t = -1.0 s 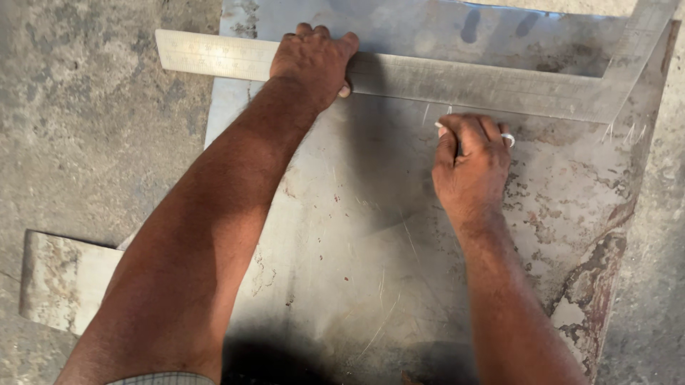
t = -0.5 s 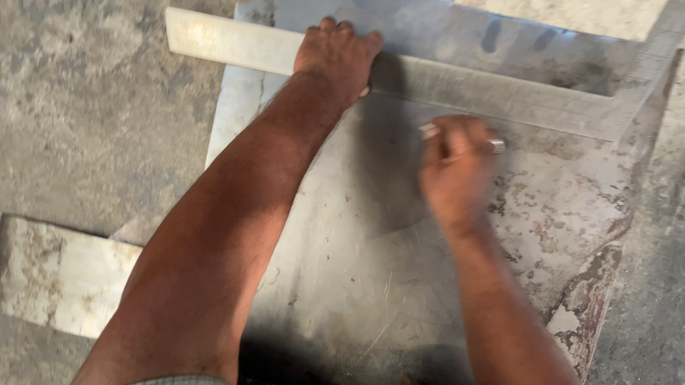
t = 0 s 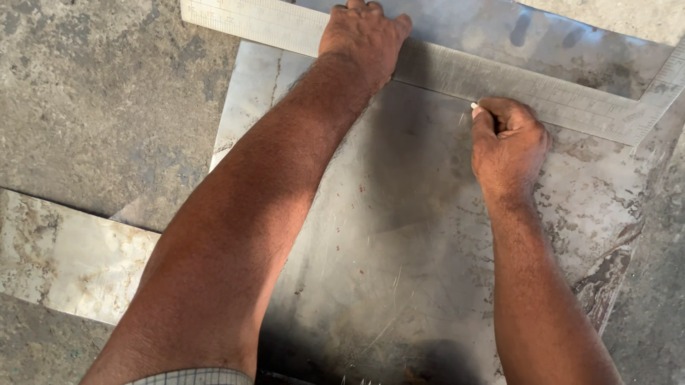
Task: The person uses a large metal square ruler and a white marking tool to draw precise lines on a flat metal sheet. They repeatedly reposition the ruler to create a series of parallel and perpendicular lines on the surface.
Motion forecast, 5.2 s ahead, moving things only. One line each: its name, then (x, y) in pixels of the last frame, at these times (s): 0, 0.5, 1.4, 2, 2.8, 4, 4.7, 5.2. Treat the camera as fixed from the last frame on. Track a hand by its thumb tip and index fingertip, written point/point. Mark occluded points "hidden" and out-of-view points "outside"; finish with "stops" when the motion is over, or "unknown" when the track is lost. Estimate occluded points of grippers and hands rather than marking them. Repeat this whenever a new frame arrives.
L-shaped metal square ruler: (499, 87) (497, 79) (494, 79) (500, 87) (373, 43) (355, 53) stops
small white marking chalk: (475, 107) (474, 103) (473, 105) (602, 89) (537, 71) (504, 90) stops
left hand: (370, 69)/(387, 25) (360, 73)/(395, 19) (360, 76)/(395, 16) (365, 72)/(395, 17) (327, 66)/(339, 8) (314, 74)/(340, 27) stops
right hand: (479, 114)/(479, 109) (481, 110)/(478, 105) (483, 110)/(480, 104) (621, 107)/(612, 83) (534, 78)/(541, 73) (506, 94)/(509, 91) stops

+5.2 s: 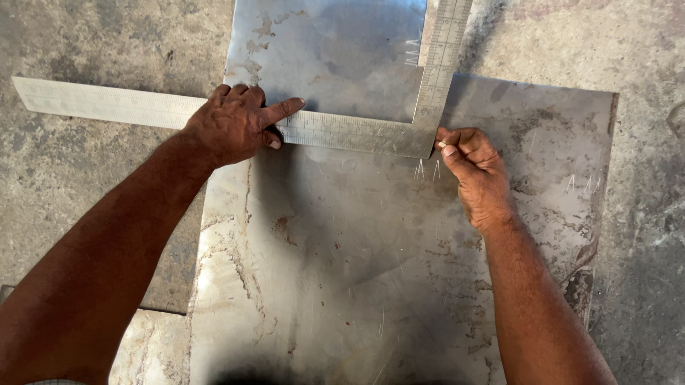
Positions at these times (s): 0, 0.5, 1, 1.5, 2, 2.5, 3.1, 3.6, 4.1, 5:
small white marking chalk: (442, 144) (445, 142) (415, 161) (413, 159) (416, 185) (415, 160) (408, 164) (407, 160) (412, 175) (407, 159)
right hand: (444, 147)/(446, 149) (446, 146)/(449, 144) (419, 167)/(420, 160) (420, 166)/(418, 159) (424, 190)/(427, 186) (421, 164)/(420, 158) (416, 166)/(416, 159) (416, 165)/(413, 159) (423, 177)/(422, 169) (412, 162)/(409, 159)

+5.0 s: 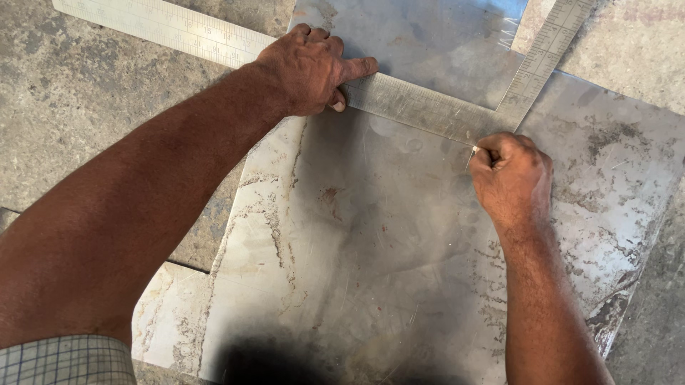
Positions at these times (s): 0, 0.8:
small white marking chalk: (476, 150) (458, 143)
right hand: (482, 154)/(479, 150) (463, 151)/(463, 144)

